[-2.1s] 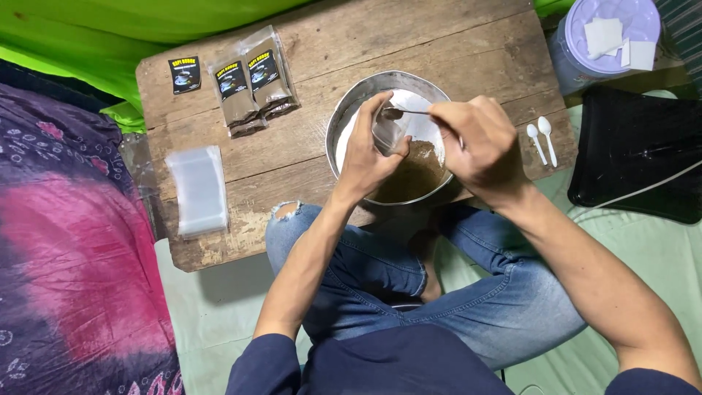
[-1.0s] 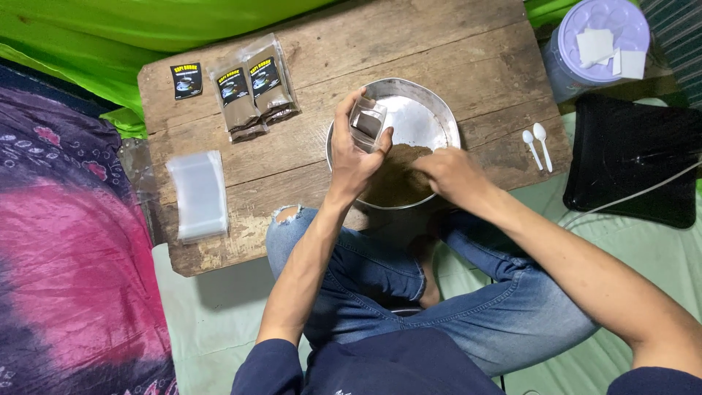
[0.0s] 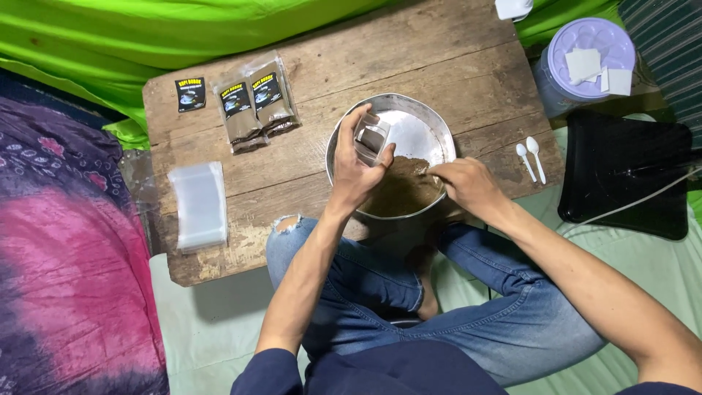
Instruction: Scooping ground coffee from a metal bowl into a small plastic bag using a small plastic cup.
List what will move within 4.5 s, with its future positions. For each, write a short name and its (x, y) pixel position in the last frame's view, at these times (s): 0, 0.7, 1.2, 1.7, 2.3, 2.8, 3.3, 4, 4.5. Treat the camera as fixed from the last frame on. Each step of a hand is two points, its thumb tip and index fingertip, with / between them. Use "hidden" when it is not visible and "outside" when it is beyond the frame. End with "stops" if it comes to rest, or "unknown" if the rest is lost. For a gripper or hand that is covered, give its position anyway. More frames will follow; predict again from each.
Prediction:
clear plastic pouch with coffee: (371, 137) (375, 138) (373, 138) (372, 141) (371, 140) (373, 137) (392, 142) (381, 143) (377, 129)
metal spoon: (427, 174) (427, 164) (418, 157) (404, 172) (434, 158) (465, 109) (415, 131) (416, 190) (419, 193)
left hand: (398, 146)/(370, 105) (401, 148)/(373, 106) (400, 146)/(371, 103) (401, 149)/(372, 104) (398, 148)/(369, 103) (394, 149)/(369, 103) (413, 156)/(390, 108) (404, 154)/(378, 106) (405, 124)/(342, 82)
right hand: (444, 178)/(431, 169) (446, 168)/(432, 158) (433, 158)/(420, 150) (423, 174)/(409, 164) (438, 162)/(430, 154) (488, 101)/(491, 88) (424, 133)/(419, 128) (423, 210)/(418, 203) (391, 191)/(403, 123)

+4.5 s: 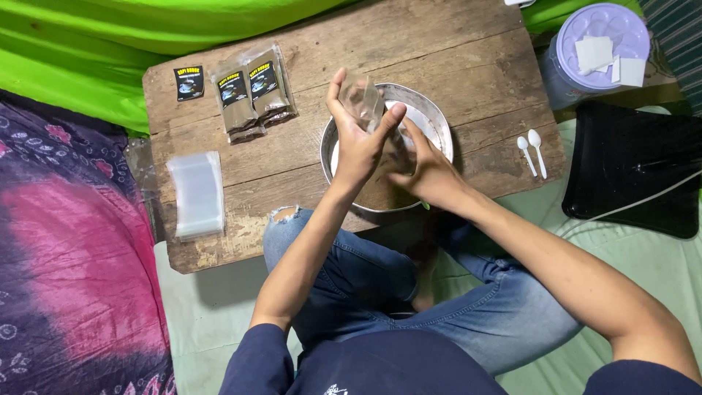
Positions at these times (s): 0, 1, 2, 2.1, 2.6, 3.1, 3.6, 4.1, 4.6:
clear plastic pouch with coffee: (375, 118) (421, 110) (385, 143) (389, 152) (388, 117) (396, 79) (398, 100) (403, 93) (411, 94)
left hand: (401, 113)/(340, 71) (410, 142)/(404, 110) (395, 135)/(373, 74) (400, 140)/(393, 116) (390, 137)/(394, 132) (403, 161)/(385, 93) (399, 153)/(390, 119) (395, 145)/(398, 130) (402, 151)/(396, 110)
right hand: (390, 181)/(402, 112) (415, 147)/(412, 117) (413, 148)/(396, 91) (404, 150)/(417, 64) (396, 154)/(404, 87) (396, 146)/(409, 91) (404, 150)/(405, 134) (401, 150)/(399, 137) (414, 138)/(407, 135)

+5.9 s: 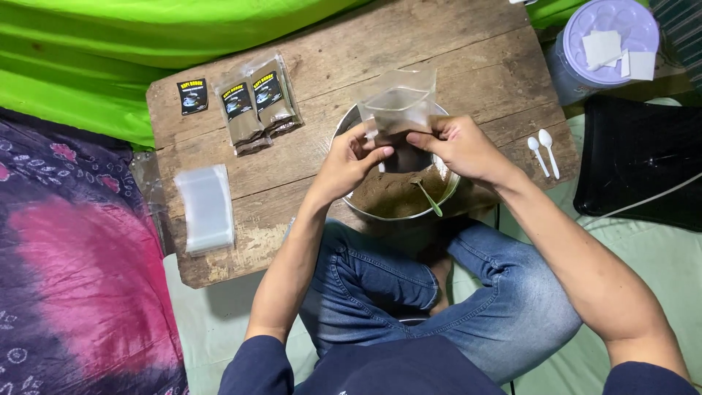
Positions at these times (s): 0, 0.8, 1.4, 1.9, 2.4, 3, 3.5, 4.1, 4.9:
clear plastic pouch with coffee: (401, 121) (396, 124) (392, 124) (394, 134) (394, 122) (399, 113) (415, 96) (421, 77) (412, 72)
left hand: (390, 154)/(388, 120) (384, 155)/(388, 131) (390, 153)/(390, 123) (392, 149)/(382, 135) (383, 134)/(384, 124) (409, 174)/(377, 108) (396, 167)/(384, 98) (394, 152)/(366, 84) (401, 159)/(384, 117)
right hand: (412, 141)/(409, 141) (396, 156)/(407, 150) (404, 147)/(399, 140) (398, 157)/(411, 152) (404, 134)/(396, 149) (412, 132)/(403, 125) (408, 137)/(410, 112) (410, 133)/(415, 105) (407, 134)/(406, 109)

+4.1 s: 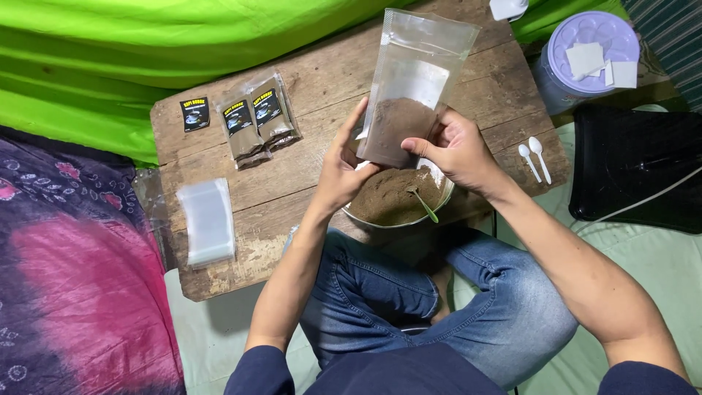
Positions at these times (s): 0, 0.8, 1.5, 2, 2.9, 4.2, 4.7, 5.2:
clear plastic pouch with coffee: (412, 91) (404, 86) (399, 93) (398, 95) (390, 106) (375, 164) (374, 146) (373, 143)
left hand: (389, 163)/(361, 98) (396, 169)/(379, 129) (397, 160)/(383, 138) (388, 156)/(361, 131) (397, 166)/(385, 152) (389, 174)/(388, 159) (387, 166)/(388, 144) (383, 173)/(389, 146)
right hand: (403, 144)/(408, 117) (400, 145)/(399, 121) (398, 164)/(392, 135) (398, 160)/(389, 138) (401, 165)/(400, 153) (389, 184)/(380, 131) (396, 168)/(385, 139) (400, 165)/(386, 139)

